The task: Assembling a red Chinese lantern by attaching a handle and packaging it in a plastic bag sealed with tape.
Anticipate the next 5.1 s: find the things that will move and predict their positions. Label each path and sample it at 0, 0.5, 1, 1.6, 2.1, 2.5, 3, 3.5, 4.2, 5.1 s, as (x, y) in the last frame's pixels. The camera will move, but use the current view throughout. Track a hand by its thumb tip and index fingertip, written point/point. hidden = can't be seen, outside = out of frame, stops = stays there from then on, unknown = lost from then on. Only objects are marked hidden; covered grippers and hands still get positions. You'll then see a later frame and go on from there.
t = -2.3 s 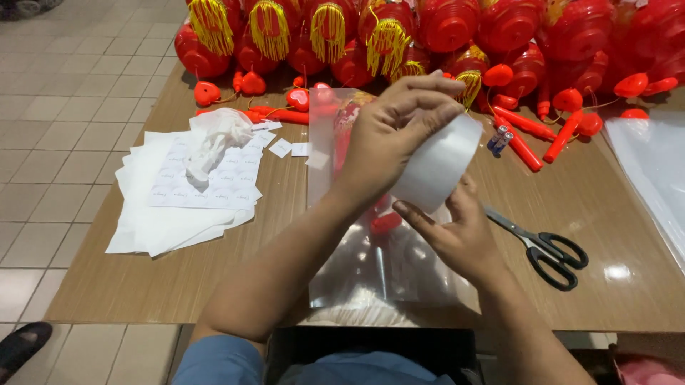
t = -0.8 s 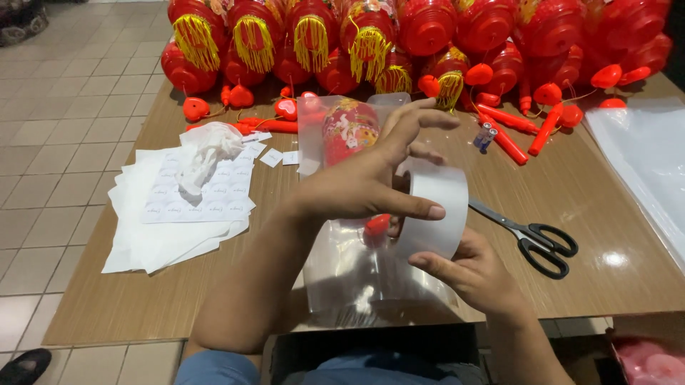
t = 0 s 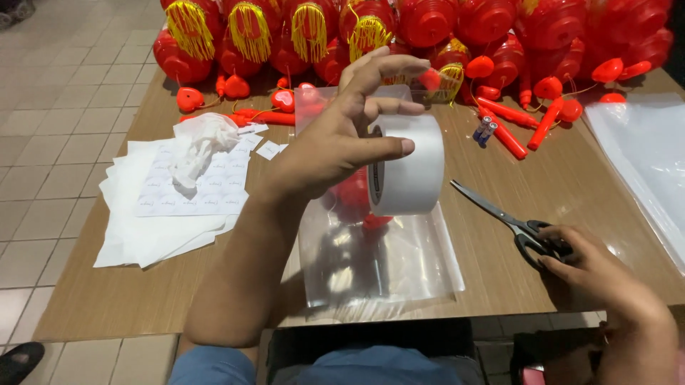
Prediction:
roll of clear tape: (407, 166) (409, 185) (406, 199) (410, 209) (409, 205) (412, 212) (410, 221) (402, 206) (405, 186) (402, 181)
black-handled scissors: (520, 229) (526, 237) (573, 196) (567, 184) (563, 181) (568, 181) (565, 182) (608, 161) (516, 167) (499, 186)
left hand: (406, 153)/(421, 71) (410, 156)/(432, 83) (411, 167)/(441, 106) (424, 180)/(455, 140) (427, 177)/(450, 162) (429, 181)/(458, 150) (421, 176)/(465, 116) (420, 158)/(425, 58) (417, 124)/(378, 23) (418, 115)/(382, 28)
right hand: (543, 258)/(538, 243) (549, 257)/(553, 240) (562, 252)/(592, 188) (560, 243)/(585, 178) (561, 236)/(588, 181) (565, 236)/(589, 179) (564, 230)/(583, 176) (579, 221)/(610, 181) (477, 214)/(514, 163) (473, 227)/(479, 188)

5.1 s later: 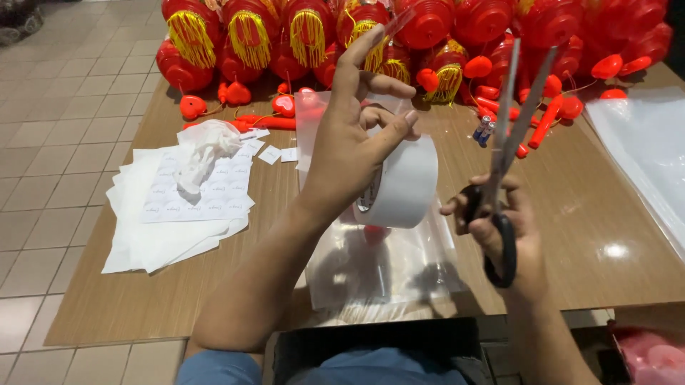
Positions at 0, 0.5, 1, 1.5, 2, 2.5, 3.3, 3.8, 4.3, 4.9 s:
roll of clear tape: (400, 180) (409, 185) (420, 196) (390, 167) (384, 171) (385, 177) (388, 182) (469, 194) (501, 203) (499, 195)
black-handled scissors: (497, 182) (488, 180) (507, 208) (483, 189) (508, 174) (518, 150) (515, 148) (584, 175) (604, 199) (602, 197)
strip of clear tape: (397, 24) (412, 41) (397, 33) (374, 22) (359, 18) (376, 24) (382, 30) (473, 65) (503, 102) (491, 77)
left hand: (414, 114)/(376, 31) (425, 119)/(395, 44) (417, 114)/(380, 35) (402, 102)/(358, 31) (395, 97)/(351, 28) (402, 108)/(360, 30) (408, 111)/(370, 36) (488, 131)/(460, 71) (518, 156)/(497, 108) (502, 154)/(478, 81)
right hand: (473, 224)/(478, 185) (426, 210)/(453, 181) (438, 224)/(475, 187) (447, 219)/(476, 179) (489, 207)/(512, 167) (509, 191)/(528, 142) (516, 192)/(523, 141) (576, 212)/(593, 173) (595, 230)/(610, 203) (586, 224)/(604, 200)

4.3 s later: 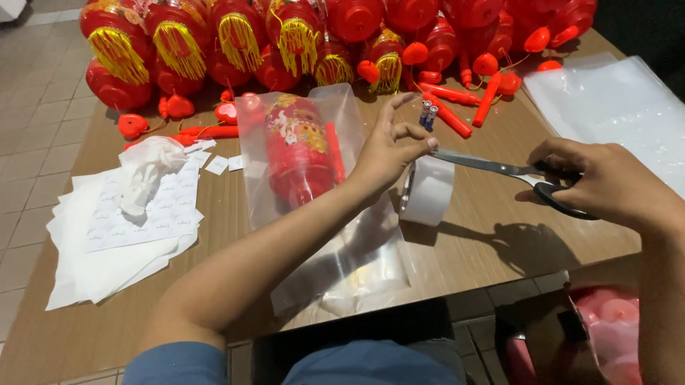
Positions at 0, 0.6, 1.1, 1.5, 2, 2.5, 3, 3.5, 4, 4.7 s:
roll of clear tape: (428, 189) (425, 182) (424, 179) (427, 188) (438, 169) (443, 169) (459, 169) (465, 176) (461, 181) (461, 181)
black-handled scissors: (524, 174) (522, 172) (547, 161) (526, 189) (518, 188) (512, 193) stops
clear plastic bag with red lantern: (317, 192) (317, 192) (317, 192) (317, 192) (317, 192) (317, 192) (317, 192) (317, 192) (317, 192) (292, 186)
strip of clear tape: (417, 90) (399, 66) (401, 99) (427, 91) (433, 33) (420, 42) (143, 167) (223, 183) (261, 187) (187, 193)
strip of clear tape: hidden (422, 96) (431, 88) (440, 80) (454, 68) (450, 57) (183, 171) (250, 206) hidden hidden
left hand: (437, 142)/(416, 96) (422, 141)/(389, 71) (417, 179)/(399, 98) (428, 179)/(428, 94) (438, 157)/(419, 49) (441, 170)/(391, 64) (227, 216)/(177, 198) (248, 231)/(234, 224) (256, 234)/(260, 237) (228, 219)/(189, 194)
right hand: (521, 205)/(533, 177) (512, 200)/(527, 174) (519, 184)/(545, 162) (524, 207)/(540, 200) (513, 206)/(534, 198) (431, 201)/(429, 155) (457, 205)/(451, 171) (452, 203)/(461, 171) (389, 207)/(373, 206) (392, 207)/(381, 197)

